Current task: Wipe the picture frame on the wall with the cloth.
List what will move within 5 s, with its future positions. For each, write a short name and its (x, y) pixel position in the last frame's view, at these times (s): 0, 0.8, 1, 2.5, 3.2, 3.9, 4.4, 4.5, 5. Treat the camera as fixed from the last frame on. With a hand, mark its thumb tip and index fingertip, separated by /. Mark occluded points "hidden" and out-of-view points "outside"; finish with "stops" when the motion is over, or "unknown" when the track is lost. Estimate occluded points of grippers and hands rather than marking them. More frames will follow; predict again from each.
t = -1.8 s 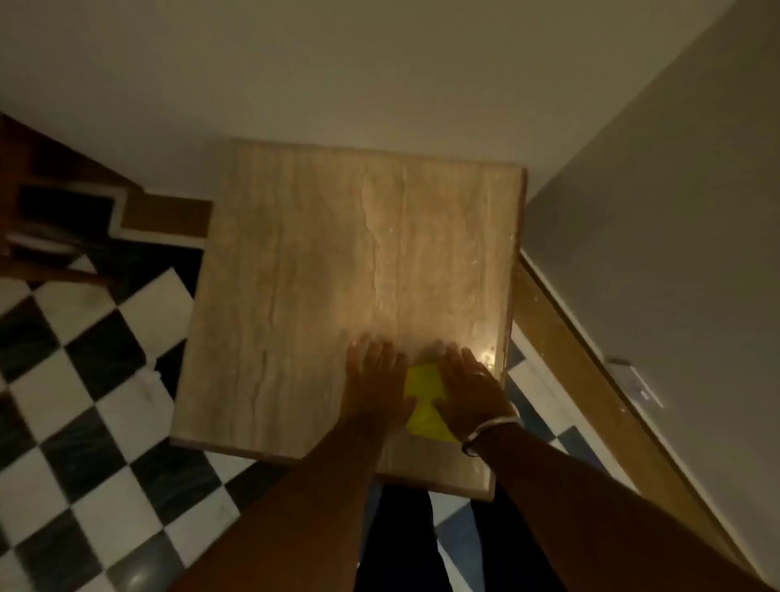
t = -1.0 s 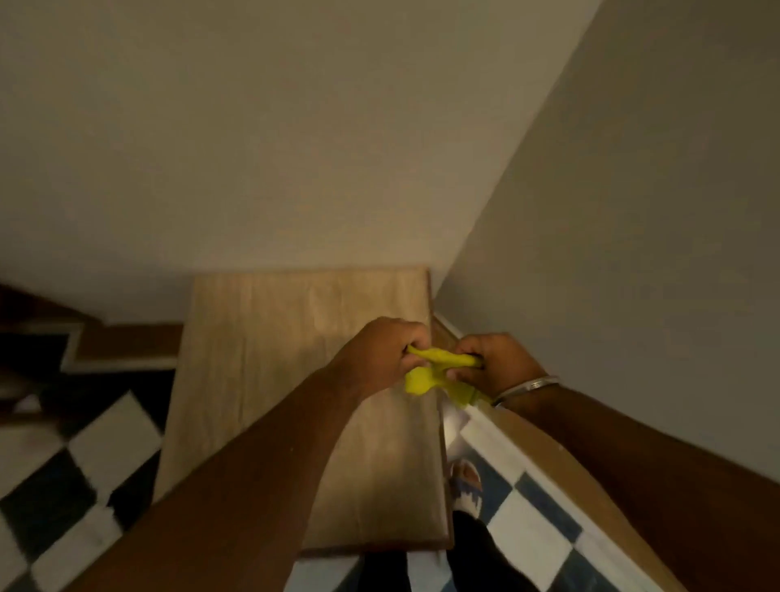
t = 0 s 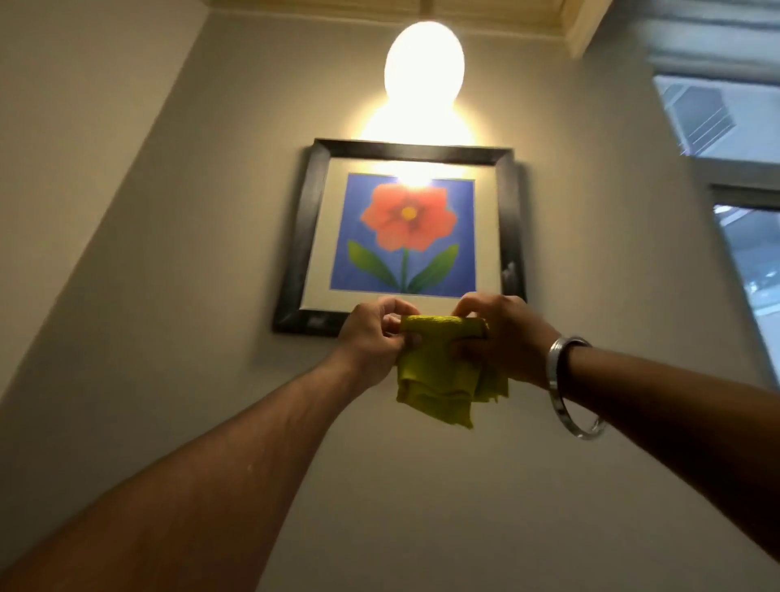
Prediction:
yellow cloth: (446, 364) (460, 326) (467, 326) (516, 278) (520, 326) (503, 293) (490, 213) (496, 252) (505, 259)
left hand: (417, 341)/(420, 321) (412, 312)/(397, 273) (408, 310)/(394, 272) (411, 313)/(405, 273) (414, 314)/(406, 274) (448, 334)/(416, 278) stops
right hand: (459, 346)/(457, 327) (445, 337)/(452, 308) (445, 344)/(459, 299) (513, 279)/(503, 246) (522, 340)/(498, 302) (491, 300)/(494, 267) (488, 220)/(496, 210) (495, 268)/(494, 246) (508, 271)/(501, 241)

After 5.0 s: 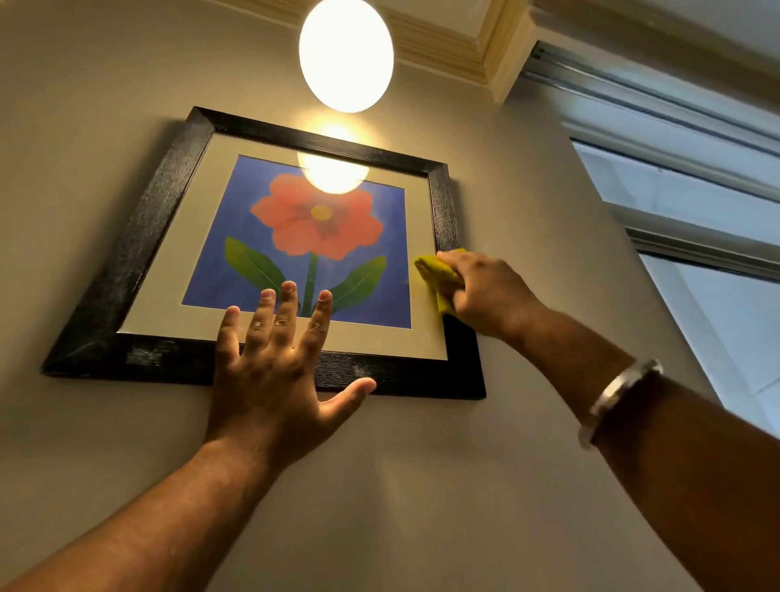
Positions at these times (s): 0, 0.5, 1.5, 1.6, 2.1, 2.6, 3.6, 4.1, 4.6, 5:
yellow cloth: (444, 280) (448, 226) (366, 376) (377, 374) (373, 374) (290, 365) (169, 340) (181, 370) (206, 370) (261, 387)
left hand: (369, 378)/(323, 294) (370, 378)/(325, 294) (276, 403)/(297, 309) (277, 400)/(298, 305) (134, 408)/(147, 283) (98, 414)/(124, 279) (87, 420)/(117, 277) stops
right hand: (449, 293)/(439, 256) (470, 250)/(442, 197) (347, 420)/(338, 350) (360, 410)/(351, 346) (317, 406)/(329, 334) (247, 397)/(259, 330) (151, 369)/(137, 332) (180, 391)/(155, 346) (182, 414)/(165, 352) (249, 432)/(229, 374)

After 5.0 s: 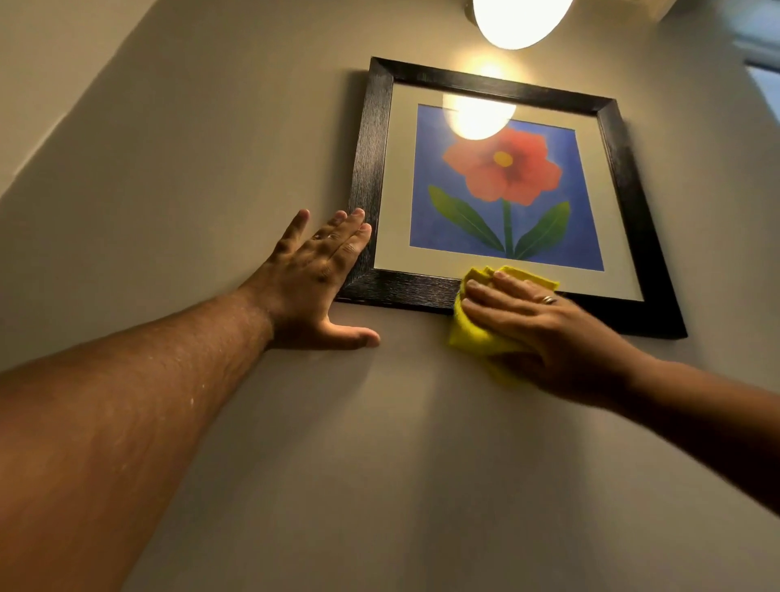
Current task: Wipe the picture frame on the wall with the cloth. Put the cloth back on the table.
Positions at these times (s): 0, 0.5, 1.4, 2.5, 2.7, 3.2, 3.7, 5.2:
yellow cloth: (497, 317) (592, 294) (600, 183) (651, 303) (575, 308) (612, 249) (639, 441) hidden
left hand: (381, 334)/(369, 220) (437, 291)/(362, 217) (484, 281)/(479, 218) (482, 283)/(479, 224) (483, 283)/(472, 223) (482, 285)/(477, 228) (554, 418)/(551, 312) unknown
right hand: (489, 353)/(464, 306) (565, 325)/(556, 273) (602, 192)/(615, 156) (643, 307)/(654, 254) (576, 338)/(568, 276) (615, 268)/(619, 225) (655, 455)/(595, 437) unknown

